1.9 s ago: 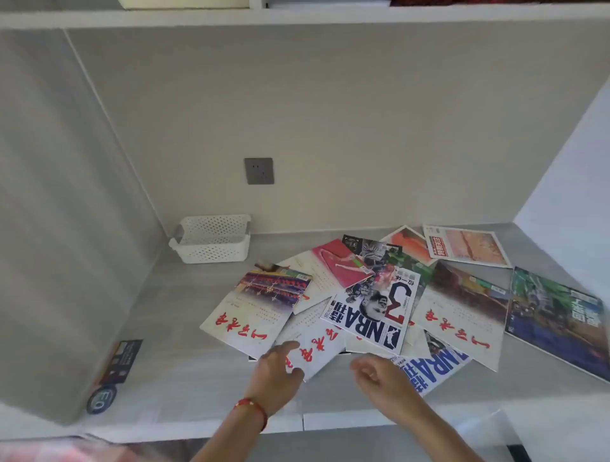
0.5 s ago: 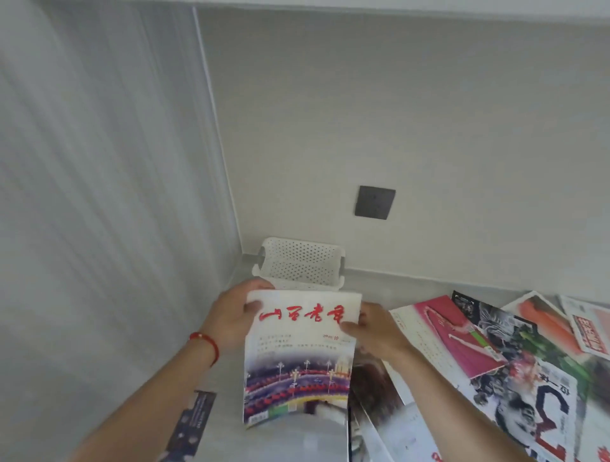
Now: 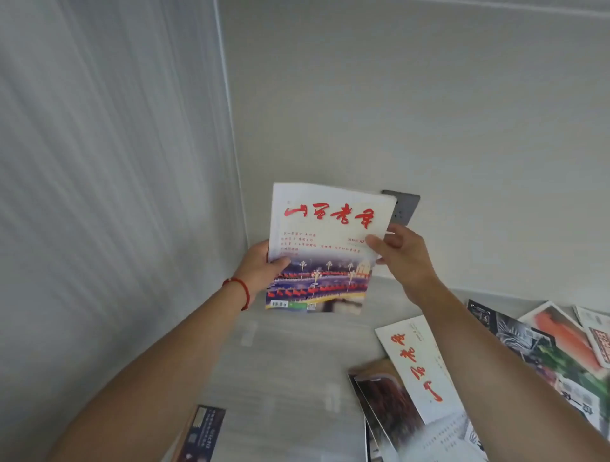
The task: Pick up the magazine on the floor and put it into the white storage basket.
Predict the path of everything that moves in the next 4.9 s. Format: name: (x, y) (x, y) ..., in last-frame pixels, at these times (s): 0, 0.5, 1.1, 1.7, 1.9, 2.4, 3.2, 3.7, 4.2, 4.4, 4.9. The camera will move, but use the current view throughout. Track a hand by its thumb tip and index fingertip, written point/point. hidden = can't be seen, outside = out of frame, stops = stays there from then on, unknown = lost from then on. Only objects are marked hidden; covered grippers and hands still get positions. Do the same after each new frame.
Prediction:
white magazine with purple night-scene cover: (324, 250) (315, 232) (319, 236) (318, 228) (317, 230) (317, 230) (317, 230) (317, 230) hidden hidden hidden
white magazine with pink cover: (429, 360) (429, 360) (429, 360) (429, 360) (450, 353) (443, 389) (390, 379) (348, 322) (321, 225) (320, 229) (316, 233)
left hand: (289, 258)/(290, 243) (281, 228)/(276, 227) (284, 226)/(281, 234) (312, 264)/(317, 255) (365, 344)/(369, 334) (389, 419)/(379, 390) (340, 338)/(345, 322) (303, 322)/(308, 301) (282, 209)/(286, 213) (282, 220)/(284, 220) (282, 223)/(282, 228)
right hand: (370, 239)/(372, 229) (362, 233)/(361, 242) (363, 241)/(356, 235) (389, 298)/(388, 284) (422, 366)/(428, 344) (414, 419)/(409, 392) (419, 355)/(413, 343) (381, 301)/(376, 299) (365, 226)/(365, 238) (364, 234)/(362, 244) (359, 241)/(350, 246)

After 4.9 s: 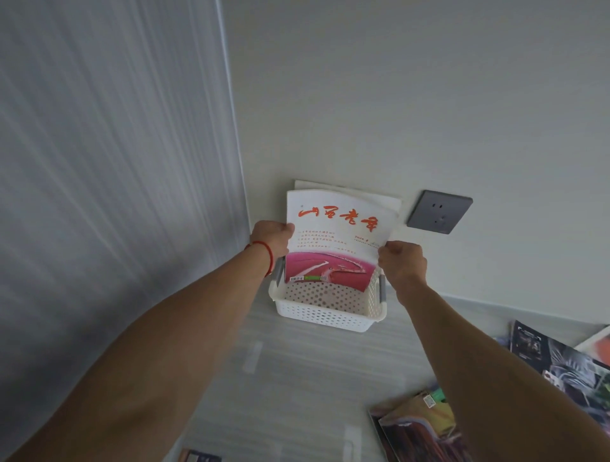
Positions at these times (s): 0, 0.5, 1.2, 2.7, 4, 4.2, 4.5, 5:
white magazine with brown forest cover: (426, 433) (426, 433) (457, 453) (372, 457) (337, 239) (336, 247) (335, 246) (338, 240)
left hand: (294, 226)/(293, 234) (295, 246)/(297, 229) (367, 457)/(373, 419) (349, 430)/(348, 415) (289, 242)/(293, 247) (290, 247)/(293, 251) (294, 242)/(286, 244) (291, 264)/(290, 242)
right hand: (388, 251)/(376, 258) (386, 259)/(390, 243) outside/(416, 412) outside/(435, 451) (400, 243)/(394, 254) (394, 251)/(389, 264) (388, 252)/(381, 261) (384, 274)/(391, 251)

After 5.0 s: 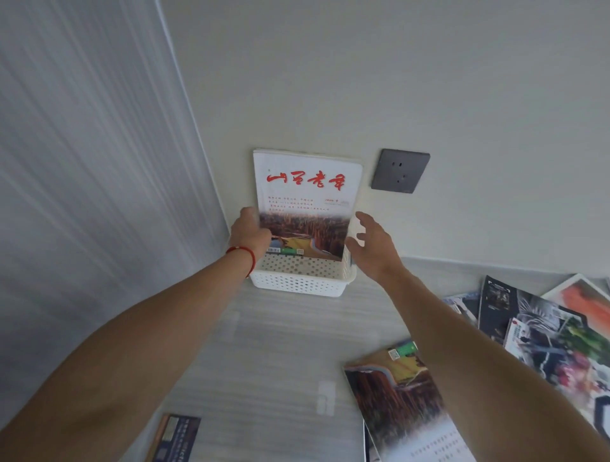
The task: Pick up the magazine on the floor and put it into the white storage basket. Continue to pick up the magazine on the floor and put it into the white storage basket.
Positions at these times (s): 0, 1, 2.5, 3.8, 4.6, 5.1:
white magazine with brown forest cover: (405, 414) outside (298, 197) (302, 208) stops
NBA magazine with large red 3: (567, 376) (567, 376) (567, 376) (567, 376) (603, 454) (597, 443)
left hand: (260, 235)/(258, 213) (333, 427)/(331, 372) (249, 201)/(253, 202) (335, 288)/(340, 269) (489, 433)/(475, 404) (473, 367)/(496, 361)
right hand: (351, 237)/(358, 215) outside/(343, 429) (357, 201)/(353, 217) (409, 302)/(400, 295) outside/(571, 441) (525, 412)/(554, 351)

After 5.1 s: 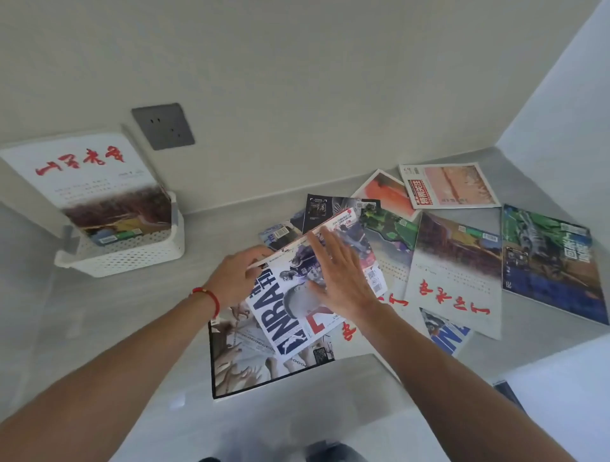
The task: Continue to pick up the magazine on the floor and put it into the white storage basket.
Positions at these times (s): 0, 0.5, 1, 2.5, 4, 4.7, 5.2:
NBA magazine with large red 3: (310, 284) (215, 308) (147, 296) (98, 192) (101, 187) stops
white magazine with brown forest cover: (457, 271) (457, 271) (457, 271) hidden (372, 258) (318, 324) (215, 290)
left hand: (259, 269)/(276, 257) (187, 250)/(190, 237) (115, 310)/(112, 281) (61, 224)/(43, 204) (312, 296)/(323, 279) (279, 319)/(280, 312) (166, 299)/(173, 285)
right hand: (305, 285)/(311, 234) (230, 280)/(229, 254) (188, 261)/(193, 254) (160, 198)/(167, 192) (373, 316)/(368, 287) (332, 334)/(352, 280) (257, 282)/(261, 271)

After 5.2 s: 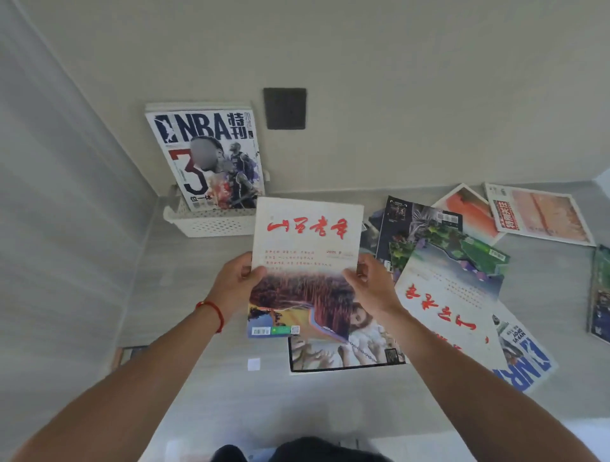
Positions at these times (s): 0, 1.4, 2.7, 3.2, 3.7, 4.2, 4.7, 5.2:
white magazine with brown forest cover: (303, 270) (212, 167) (212, 160) (212, 160) (212, 160) (212, 160) hidden hidden
white magazine with green landscape cover: (451, 286) (451, 286) (345, 305) (341, 352) (338, 355) (259, 251) (197, 142) (212, 162)
left hand: (263, 269)/(269, 257) (176, 175)/(177, 174) (335, 296)/(342, 285) (338, 313)/(330, 282) (309, 314)/(313, 301) (211, 240)/(213, 230) (140, 162)/(146, 158) (161, 162)/(169, 171)
right hand: (345, 270)/(348, 261) (258, 164)/(252, 164) (358, 329)/(365, 300) (402, 339)/(362, 298) (384, 309)/(403, 277) (297, 259)/(298, 253) (247, 150)/(250, 158) (257, 159)/(252, 166)

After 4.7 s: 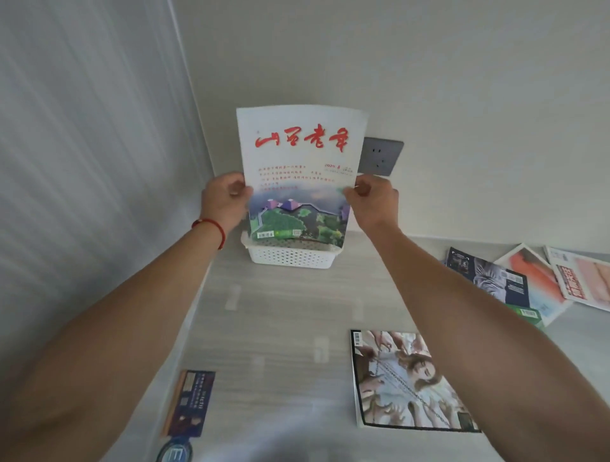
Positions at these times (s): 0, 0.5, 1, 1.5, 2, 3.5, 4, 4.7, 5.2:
white magazine with green landscape cover: (298, 178) (297, 194) (299, 195) (295, 194) (295, 194) hidden hidden hidden hidden
white magazine with green landscape cover: (524, 319) (524, 319) (524, 319) (530, 365) (474, 367) (317, 197) (297, 188) (300, 193) (308, 196)
left hand: (247, 190)/(253, 188) (254, 190)/(257, 199) (250, 210)/(255, 214) (362, 313)/(367, 292) (428, 350)/(426, 322) (260, 204)/(262, 202) (252, 193)/(254, 199) (257, 213)/(245, 200) (391, 324)/(389, 297)
right hand: (351, 192)/(353, 200) (344, 199)/(339, 205) (339, 211)/(334, 203) (454, 331)/(475, 320) (478, 398)/(447, 356) (364, 209)/(358, 208) (345, 192)/(341, 199) (333, 213)/(343, 199) (471, 334)/(476, 326)

